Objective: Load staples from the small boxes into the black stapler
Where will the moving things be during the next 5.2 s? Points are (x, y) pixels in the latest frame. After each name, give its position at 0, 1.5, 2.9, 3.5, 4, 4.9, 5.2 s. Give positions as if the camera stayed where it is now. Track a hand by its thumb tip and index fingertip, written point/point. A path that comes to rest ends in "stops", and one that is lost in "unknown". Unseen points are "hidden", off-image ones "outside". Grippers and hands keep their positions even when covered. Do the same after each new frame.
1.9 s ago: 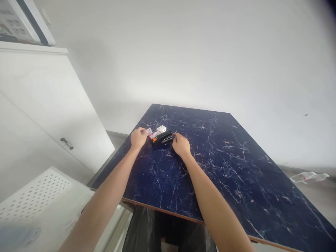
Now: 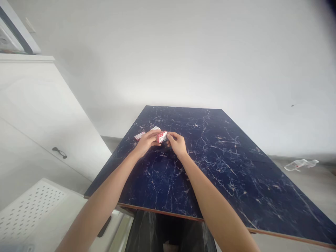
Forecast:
small red and white staple box: (162, 137) (163, 134) (164, 136) (159, 135) (160, 136) (142, 133) (139, 142)
left hand: (159, 137)/(162, 132) (161, 136)/(161, 133) (161, 136)/(162, 133) (154, 134)/(157, 131) (156, 135)/(158, 132) (135, 127)/(140, 132) (139, 135)/(138, 140)
right hand: (167, 134)/(165, 135) (175, 129)/(175, 127) (171, 132)/(172, 132) (167, 133)/(165, 133) (168, 134)/(167, 133) (173, 133)/(171, 138) (174, 134)/(172, 138)

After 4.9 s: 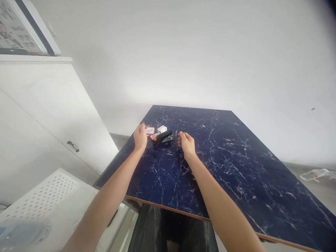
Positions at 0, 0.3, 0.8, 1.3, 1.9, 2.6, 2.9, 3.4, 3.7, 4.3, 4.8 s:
black stapler with orange button: (163, 139) (163, 139) (163, 139) (163, 139) (163, 139) (163, 139) (163, 139) (163, 139) (163, 139) (167, 140) (182, 150)
small red and white staple box: (150, 130) (147, 139) (144, 141) (145, 142) (145, 144) (160, 165) stops
small red and white staple box: (154, 136) (154, 136) (154, 136) (154, 136) (154, 136) (154, 136) (155, 134) (154, 128) (169, 152) stops
left hand: (143, 124)/(148, 129) (146, 133)/(146, 137) (144, 134)/(143, 134) (153, 138)/(155, 140) (144, 136)/(148, 131) (148, 141)/(152, 139) (152, 134)/(155, 133) (155, 131)/(154, 129) (160, 133)/(163, 131) (167, 135)/(170, 137) (177, 139)/(183, 141)
right hand: (180, 132)/(178, 136) (181, 133)/(179, 137) (180, 133)/(178, 139) (177, 135)/(176, 142) (176, 136)/(175, 143) (174, 137)/(174, 143) (174, 137)/(174, 143) (173, 136)/(173, 142) (178, 134)/(175, 137) (174, 140)/(175, 130) (190, 154)/(191, 151)

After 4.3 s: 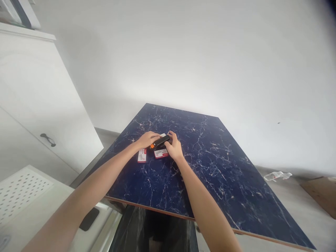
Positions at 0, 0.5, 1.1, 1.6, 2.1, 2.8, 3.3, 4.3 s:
black stapler with orange button: (160, 142) (175, 153) (178, 152) (184, 155) stops
small red and white staple box: (161, 153) (161, 153) (161, 153) (172, 166) (175, 173) (177, 151) (178, 149) (177, 148)
left hand: (159, 137)/(163, 138) (170, 142)/(175, 143) (170, 143)/(171, 144) (167, 139)/(168, 142) (170, 141)/(171, 143) (172, 148)/(180, 146) (174, 150)/(178, 145) (172, 149)/(175, 145)
right hand: (166, 142)/(168, 132) (181, 157)/(182, 154) (194, 159)/(191, 154) (178, 171)/(174, 166) (181, 181)/(180, 173) (181, 160)/(180, 148) (183, 154)/(182, 146) (190, 148)/(189, 141)

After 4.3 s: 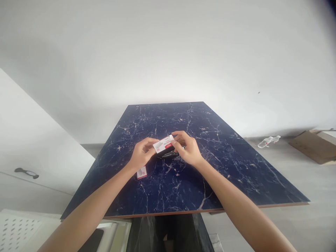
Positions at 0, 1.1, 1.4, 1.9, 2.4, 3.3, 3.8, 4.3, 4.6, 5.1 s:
small red and white staple box: (164, 144) (161, 143) (164, 144) (160, 141) (159, 140) (166, 144) (166, 146) (166, 143) (168, 146) (168, 147)
left hand: (157, 147)/(160, 142) (153, 143)/(156, 140) (156, 144)/(159, 141) (154, 140)/(155, 137) (154, 139)/(155, 137) (159, 146)/(161, 140) (158, 148)/(160, 141) (159, 147)/(159, 140) (161, 151)/(161, 143) (162, 149)/(162, 143)
right hand: (174, 141)/(172, 135) (175, 143)/(171, 142) (174, 143)/(171, 144) (181, 134)/(179, 133) (185, 132)/(181, 133) (176, 138)/(176, 142) (175, 140)/(174, 144) (174, 139)/(171, 139) (175, 142)/(176, 143) (177, 141)/(177, 145)

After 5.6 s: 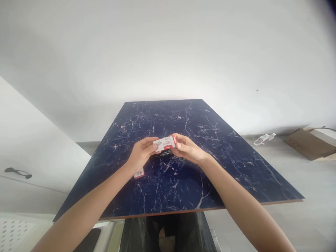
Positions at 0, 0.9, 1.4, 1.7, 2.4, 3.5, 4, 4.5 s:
black stapler with orange button: (164, 153) (164, 153) (164, 153) (164, 153) (162, 151) (159, 149) stops
small red and white staple box: (164, 143) (162, 145) (160, 146) (168, 164) (167, 167) stops
silver strip of staples: hidden hidden hidden (185, 131) (185, 135) (173, 150) stops
left hand: (158, 145)/(159, 140) (158, 144)/(158, 139) (159, 147)/(158, 143) (167, 161)/(169, 158) (155, 153)/(156, 145) (154, 150)/(156, 144) stops
right hand: (175, 143)/(170, 142) (173, 139)/(167, 143) (177, 133)/(172, 138) (186, 133)/(190, 128) (184, 138)/(183, 135) (176, 150)/(176, 150) (177, 152)/(174, 149) (175, 148)/(173, 149)

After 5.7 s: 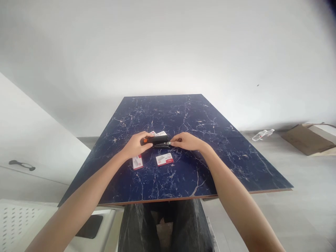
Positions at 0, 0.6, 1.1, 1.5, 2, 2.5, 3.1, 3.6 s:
silver strip of staples: (170, 143) (176, 127) (181, 136) (178, 131) (173, 137) (170, 143) (169, 143) hidden
right hand: (172, 143)/(170, 145) (178, 126)/(177, 125) (183, 132)/(180, 129) (177, 133)/(178, 132) (173, 138)/(172, 136) (170, 145)/(173, 144) stops

